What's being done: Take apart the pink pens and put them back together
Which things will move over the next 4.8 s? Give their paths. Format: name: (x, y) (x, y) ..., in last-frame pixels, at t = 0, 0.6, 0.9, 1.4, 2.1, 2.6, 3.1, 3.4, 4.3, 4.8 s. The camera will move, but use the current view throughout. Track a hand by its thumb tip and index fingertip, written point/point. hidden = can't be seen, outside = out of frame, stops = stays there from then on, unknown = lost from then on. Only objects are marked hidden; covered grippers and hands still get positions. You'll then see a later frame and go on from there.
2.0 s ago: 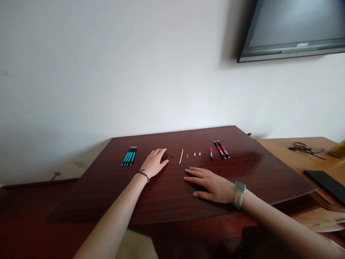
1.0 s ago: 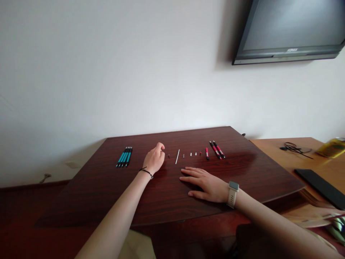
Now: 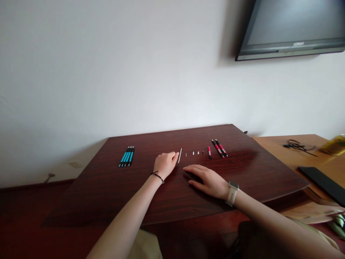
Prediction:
silver pen tip cone: hidden hidden hidden (185, 166) (191, 159) (191, 161) (188, 165) (187, 165) (188, 164) (190, 162)
left hand: (178, 153)/(174, 161) (185, 157)/(183, 167) (184, 160)/(181, 171) (183, 171)/(184, 172) (184, 166)/(183, 159) (189, 168)/(186, 165) (188, 169)/(185, 167) (188, 167)/(184, 167) (188, 168)/(185, 170) (186, 165)/(186, 168)
right hand: (191, 183)/(183, 169) (183, 167)/(185, 163) (183, 169)/(185, 167) (184, 167)/(183, 165) (191, 157)/(192, 159) (193, 159)/(192, 159) (190, 163)/(189, 164) (189, 164)/(188, 165) (189, 163)/(189, 164) (191, 161)/(191, 161)

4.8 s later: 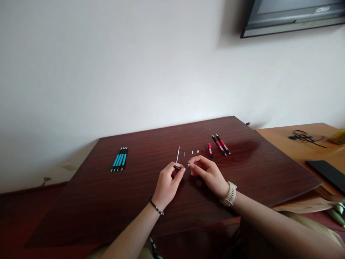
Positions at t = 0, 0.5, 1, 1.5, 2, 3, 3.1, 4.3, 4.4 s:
black pen grip section: (177, 168) (182, 166) (184, 168) (184, 169) (184, 167) (183, 168) (183, 168) (180, 165) (180, 165)
left hand: (184, 169)/(185, 172) (180, 166)/(176, 183) (183, 168)/(179, 183) (183, 168)/(179, 182) (182, 166)/(180, 176) (184, 170)/(179, 168) (185, 170)/(180, 169) (180, 166)/(176, 166) (180, 166)/(176, 167)
right hand: (190, 165)/(190, 165) (190, 165)/(188, 164) (190, 167)/(189, 166) (190, 168)/(189, 167) (190, 165)/(189, 165) (189, 165)/(189, 169) (189, 164)/(191, 173) (186, 173)/(186, 163) (184, 174)/(186, 175)

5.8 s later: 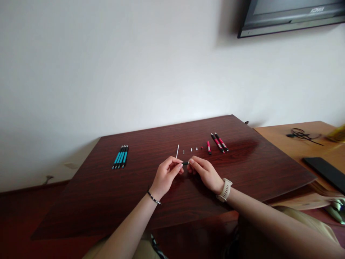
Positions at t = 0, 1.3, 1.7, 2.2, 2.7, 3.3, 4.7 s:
black pen grip section: (184, 164) (162, 151) stops
silver pen tip cone: (189, 163) (164, 154) hidden hidden hidden (166, 158) (166, 158)
left hand: (183, 165)/(182, 165) (164, 154)/(164, 151) (164, 156)/(165, 151) (162, 153)/(161, 143) (175, 160)/(180, 158) (186, 171)/(191, 172) (186, 171)/(190, 174)
right hand: (190, 160)/(190, 171) (187, 163)/(187, 174) (186, 164)/(187, 175) (185, 165)/(186, 175) (186, 163)/(186, 170) (200, 146)/(196, 142) (194, 149)/(189, 143)

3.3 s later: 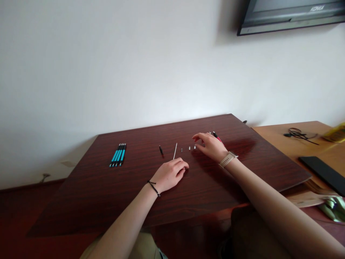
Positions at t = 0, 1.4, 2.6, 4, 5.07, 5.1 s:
small white click mechanism piece: (189, 148) (189, 148) hidden (183, 156) (175, 155) (175, 155)
small white click plunger piece: (195, 147) hidden (194, 148) hidden (177, 157) (177, 157)
left hand: (184, 169)/(189, 170) (184, 170)/(188, 172) (184, 170)/(188, 172) (182, 164)/(183, 152) (176, 159)/(177, 153) (176, 159)/(177, 153)
right hand: (198, 144)/(193, 140) (191, 147)/(186, 141) (197, 144)/(191, 137) (185, 162)/(179, 135) (177, 161)/(179, 159) (177, 161)/(179, 159)

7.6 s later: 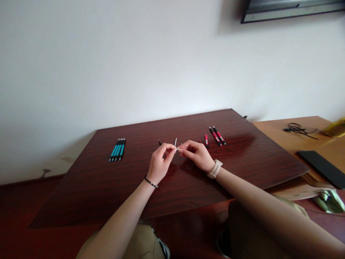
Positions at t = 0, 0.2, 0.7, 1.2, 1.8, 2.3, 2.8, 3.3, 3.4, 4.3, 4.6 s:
pink pen upper barrel: (206, 141) (206, 141) (206, 141) (206, 141) (208, 138) (208, 138) (199, 133) (181, 155) (180, 154) (181, 149) (181, 150)
right hand: (180, 151)/(179, 150) (180, 151)/(180, 152) (182, 146)/(180, 149) (206, 134)/(208, 128) (205, 139)/(207, 133) (209, 137)/(209, 132) (197, 135)/(197, 132) (187, 147)/(184, 148) (184, 152)/(181, 151) stops

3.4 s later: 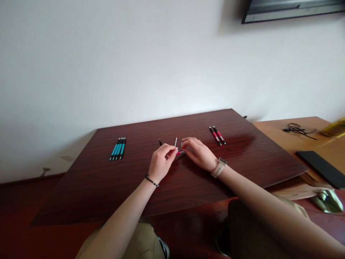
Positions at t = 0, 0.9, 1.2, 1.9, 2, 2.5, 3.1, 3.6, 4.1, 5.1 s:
pink pen upper barrel: (181, 153) (182, 148) (181, 149) (180, 148) (182, 146) (202, 134) (191, 139) (192, 140) (191, 139) (183, 145)
white ink refill: (176, 142) (176, 142) (176, 142) (176, 142) (176, 142) (176, 142) (176, 142) (174, 148) (171, 155) (164, 144)
left hand: (176, 150)/(177, 152) (174, 148)/(176, 148) (175, 150)/(178, 148) (175, 152)/(178, 141) (176, 152)/(178, 142) (176, 154)/(182, 152) (176, 156)/(177, 152) (168, 154)/(169, 156) (162, 160)/(165, 159) (168, 148)/(169, 147)
right hand: (184, 152)/(181, 151) (184, 149)/(182, 149) (182, 150)/(181, 150) (183, 150)/(182, 151) (185, 147)/(184, 149) (203, 129)/(199, 135) (192, 136)/(189, 143) (193, 137)/(191, 141) (192, 138)/(189, 138) (184, 146)/(182, 146)

